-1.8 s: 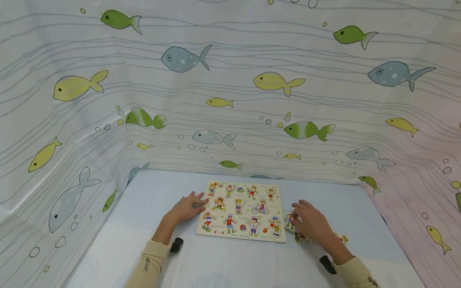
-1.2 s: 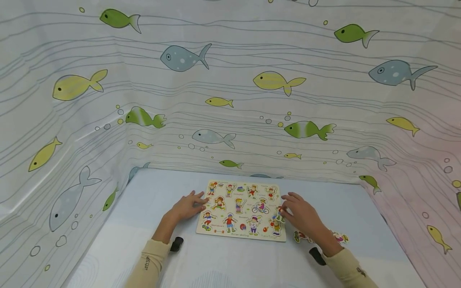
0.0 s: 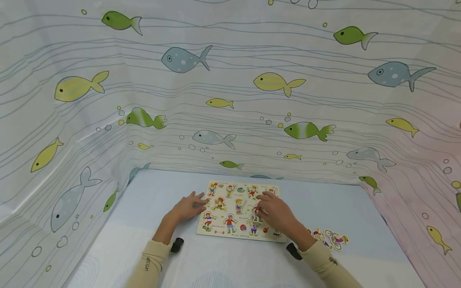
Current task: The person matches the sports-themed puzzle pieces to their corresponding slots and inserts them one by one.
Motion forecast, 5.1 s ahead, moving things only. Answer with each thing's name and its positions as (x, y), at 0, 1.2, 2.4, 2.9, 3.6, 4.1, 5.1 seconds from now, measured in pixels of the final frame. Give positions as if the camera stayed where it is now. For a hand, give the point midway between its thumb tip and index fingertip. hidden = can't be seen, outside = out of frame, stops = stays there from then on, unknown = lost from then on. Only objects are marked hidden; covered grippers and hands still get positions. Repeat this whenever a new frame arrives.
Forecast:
roller skater puzzle piece: (257, 214) (238, 219) (230, 222) stops
right hand: (253, 215) (233, 217) (224, 223) (225, 225) (224, 225) (230, 221) (246, 219)

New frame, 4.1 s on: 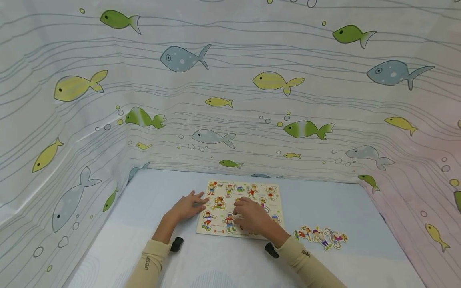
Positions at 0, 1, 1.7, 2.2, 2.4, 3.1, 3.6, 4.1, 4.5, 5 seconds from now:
right hand: (229, 220) (245, 218) (258, 218) (265, 221) (269, 222) (284, 222) (292, 227) (297, 235) (301, 237) (302, 236)

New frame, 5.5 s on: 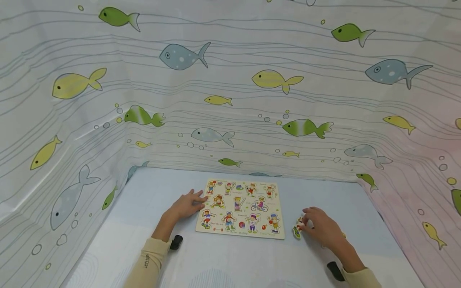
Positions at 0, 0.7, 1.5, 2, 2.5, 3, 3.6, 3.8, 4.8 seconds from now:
skateboarder puzzle piece: (300, 226) (286, 221) (266, 218) (252, 219) (242, 217) (230, 218) (220, 217) (216, 217) (207, 219)
right hand: (299, 230) (285, 222) (262, 218) (249, 218) (237, 215) (228, 216) (216, 216) (212, 215) (202, 218)

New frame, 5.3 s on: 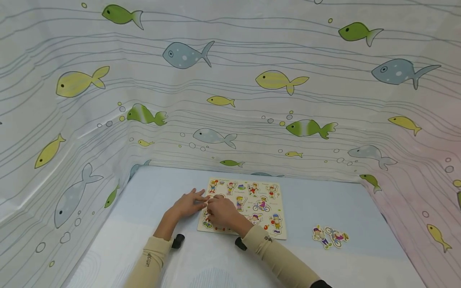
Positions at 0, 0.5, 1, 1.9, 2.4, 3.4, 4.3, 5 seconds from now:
right hand: (204, 217) (203, 217) (205, 215) (214, 217) (223, 218) (235, 219) (250, 220) (262, 222)

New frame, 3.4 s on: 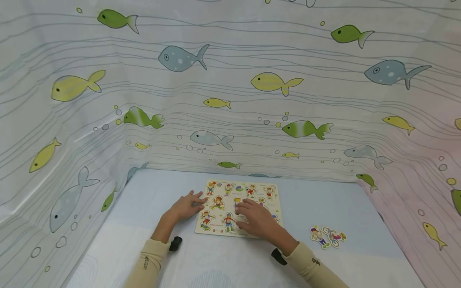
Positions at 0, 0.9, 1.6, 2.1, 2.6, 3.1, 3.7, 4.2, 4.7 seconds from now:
right hand: (232, 220) (247, 221) (260, 224) (270, 225) (280, 226) (292, 227) (302, 232) (310, 236) (316, 242)

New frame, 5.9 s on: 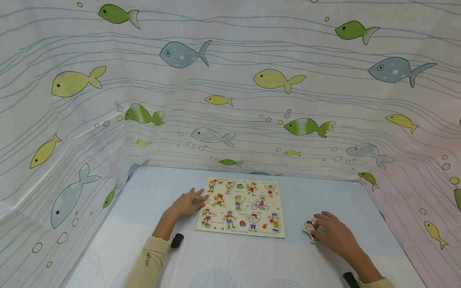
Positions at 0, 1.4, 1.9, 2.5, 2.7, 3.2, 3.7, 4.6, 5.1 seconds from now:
purple-clad athlete puzzle piece: (310, 230) (282, 218) (272, 218) (260, 219) (256, 221) stops
right hand: (311, 235) (280, 222) (268, 221) (256, 221) (253, 224) (252, 224) (251, 223) (255, 220) (267, 216)

